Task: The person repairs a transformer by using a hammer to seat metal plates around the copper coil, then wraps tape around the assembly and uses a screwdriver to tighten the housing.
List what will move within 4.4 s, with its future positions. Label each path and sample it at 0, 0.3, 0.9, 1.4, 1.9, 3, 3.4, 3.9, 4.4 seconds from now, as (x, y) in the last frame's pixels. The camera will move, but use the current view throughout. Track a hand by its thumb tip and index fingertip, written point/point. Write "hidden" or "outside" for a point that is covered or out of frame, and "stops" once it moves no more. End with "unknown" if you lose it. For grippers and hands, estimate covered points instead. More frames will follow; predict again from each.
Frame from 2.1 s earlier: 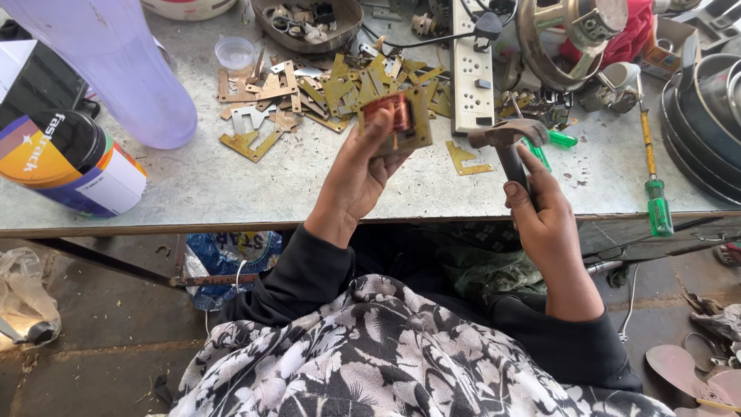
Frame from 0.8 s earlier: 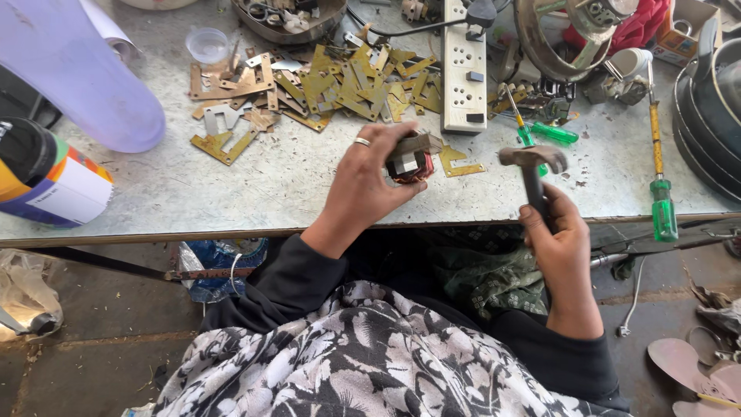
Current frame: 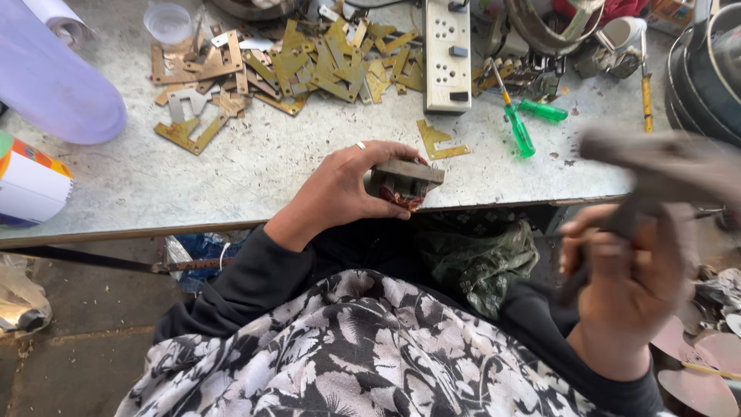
transformer with copper coil: (405, 183) (407, 173) (416, 208) (418, 200) (413, 198) (407, 173) (413, 187) (422, 189) (420, 192)
claw hammer: (634, 203) (579, 199) (662, 244) (539, 232) (490, 271) (480, 216) (484, 211) (604, 256) (703, 239)
left hand: (405, 217)/(413, 157) (411, 206)/(407, 152) (405, 241)/(419, 185) (407, 236)/(418, 171) (405, 234)/(415, 137) (428, 212)/(388, 126) (412, 241)/(401, 134) (421, 241)/(408, 155) (417, 241)/(405, 157)
right hand: (606, 228)/(640, 182) (573, 240)/(577, 193) (609, 267)/(631, 215) (587, 289)/(590, 271) (527, 299)/(519, 265) (479, 246)/(491, 199) (482, 242)/(492, 197) (578, 291)/(614, 235) (601, 291)/(595, 257)

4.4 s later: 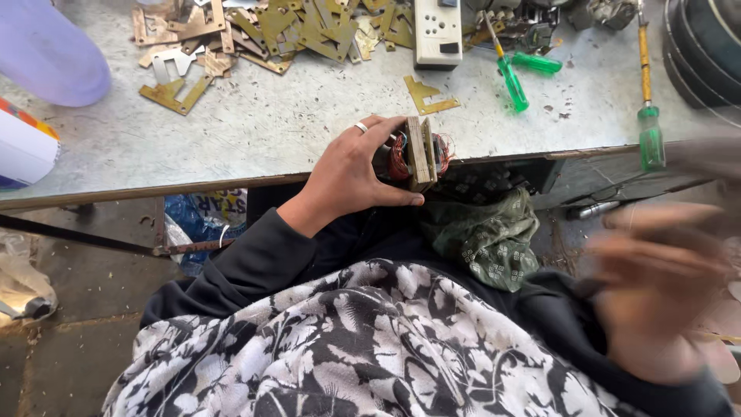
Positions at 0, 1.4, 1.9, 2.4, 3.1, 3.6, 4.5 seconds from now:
transformer with copper coil: (417, 154) (382, 144) (389, 150) (409, 169) (398, 154) (392, 153) (396, 140)
claw hammer: (700, 185) (506, 151) (535, 146) (628, 175) (537, 164) (488, 174) (495, 175)
left hand: (416, 203)/(401, 118) (389, 170)/(370, 114) (403, 188)/(401, 120) (401, 204)/(417, 150) (388, 186)/(401, 112) (405, 193)/(404, 117) (406, 187)/(398, 104)
right hand: (599, 244)/(593, 212) (502, 174)/(518, 136) (529, 168)/(548, 128) (641, 211)/(608, 185) (538, 205)/(550, 153) (507, 214)/(502, 175) (562, 228)/(555, 206)

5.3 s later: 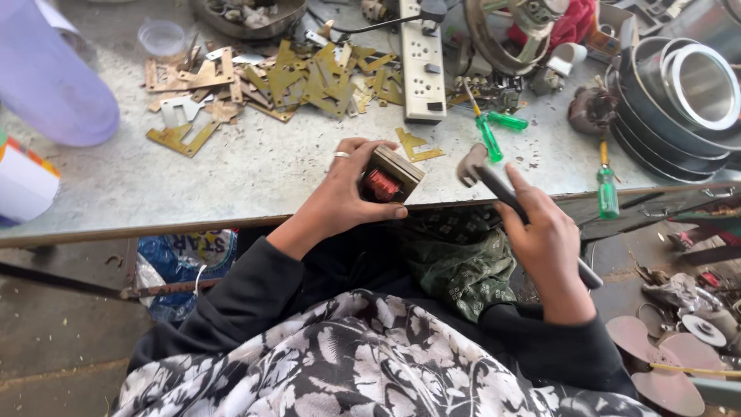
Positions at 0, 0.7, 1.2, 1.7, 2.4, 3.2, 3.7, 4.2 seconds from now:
transformer with copper coil: (389, 178) (378, 156) (372, 146) (375, 162) (394, 179) (390, 174) stops
claw hammer: (504, 195) (485, 195) (484, 194) (484, 192) (492, 197) (490, 157) (440, 149) (440, 149)
round brown motor stator: (592, 111) (592, 111) (592, 111) (592, 111) (592, 111) (592, 111) (596, 84) (572, 101)
left hand: (404, 216)/(391, 143) (363, 169)/(368, 125) (387, 171)/(361, 122) (390, 183)/(371, 140) (395, 208)/(396, 152) (395, 200)/(392, 152) (388, 196)/(381, 149) (389, 197)/(383, 151)
right hand: (499, 205)/(509, 167) (487, 209)/(491, 180) (488, 208)/(492, 180) (487, 209)/(492, 180) (492, 217)/(500, 192) (495, 181)/(487, 149) (550, 104)/(577, 92) (551, 133)/(567, 121)

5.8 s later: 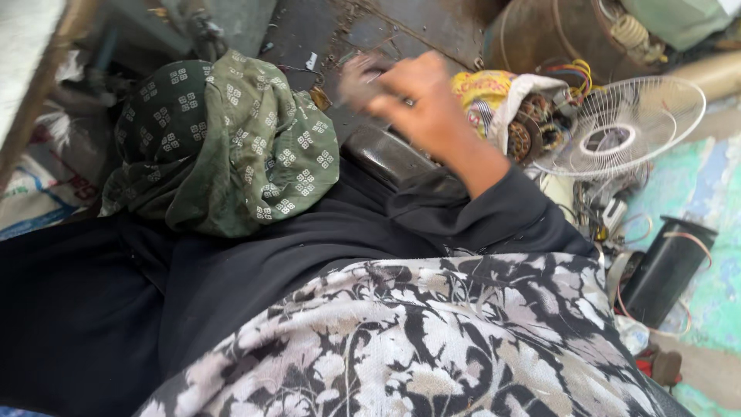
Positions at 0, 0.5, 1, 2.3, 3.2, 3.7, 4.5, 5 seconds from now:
round brown motor stator: (366, 81) (538, 113) hidden hidden hidden hidden hidden hidden
right hand: (374, 110)/(381, 89) (523, 126)/(554, 102) (391, 136)/(381, 114) outside outside outside outside outside

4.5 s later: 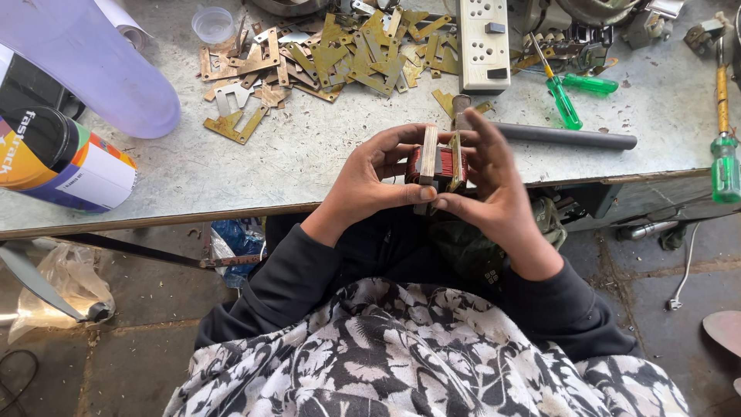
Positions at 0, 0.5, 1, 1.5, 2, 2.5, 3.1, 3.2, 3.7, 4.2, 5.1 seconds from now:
transformer with copper coil: (437, 166) (434, 157) (430, 153) (434, 171) (437, 170) (439, 164) (417, 161) (417, 162) (417, 162) (421, 162) (427, 165)
left hand: (427, 196)/(426, 129) (437, 190)/(417, 126) (433, 189)/(415, 124) (417, 200)/(428, 121) (419, 199)/(424, 123) (417, 191)/(439, 126) (402, 148)/(419, 130) (403, 151)/(418, 130) (434, 200)/(420, 121) (435, 196)/(421, 132) (436, 206)/(429, 128)
right hand: (437, 202)/(474, 107) (462, 184)/(488, 123) (446, 192)/(453, 170) (431, 224)/(458, 148) (436, 223)/(469, 141) (426, 200)/(457, 138) (439, 174)/(450, 154) (438, 171)/(449, 151) (442, 169)/(452, 144) (448, 166)/(459, 156) (521, 153)/(529, 139)

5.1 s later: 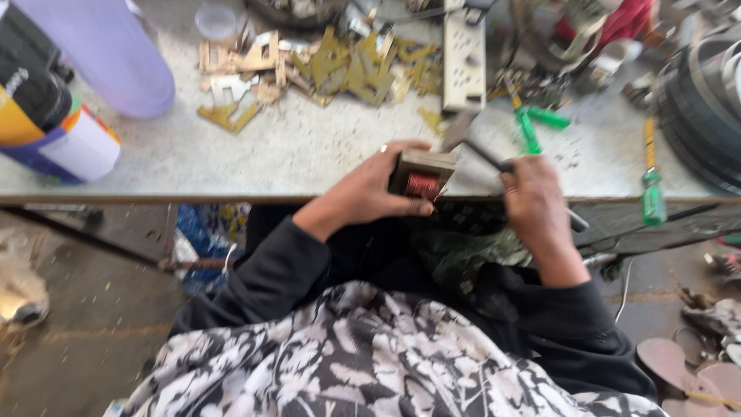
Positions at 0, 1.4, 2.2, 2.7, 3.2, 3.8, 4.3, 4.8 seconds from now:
transformer with copper coil: (423, 176) (440, 182) (438, 186) (435, 185) (436, 177) (425, 197) (414, 189) (372, 186)
claw hammer: (492, 160) (659, 231) hidden hidden (560, 222) (522, 179) stops
left hand: (429, 214)/(427, 143) (437, 223)/(448, 162) (427, 223)/(444, 164) (427, 221)/(442, 163) (409, 163)/(449, 162) (408, 171)/(453, 182) (382, 154)/(426, 158) (401, 241)/(387, 156)
right hand: (503, 176)/(510, 164) (600, 251)/(616, 196) (600, 285)/(592, 247) (636, 276)/(634, 253) (561, 265)/(569, 217) (458, 267)/(490, 180) (422, 232)/(431, 195) (380, 257)/(414, 157)

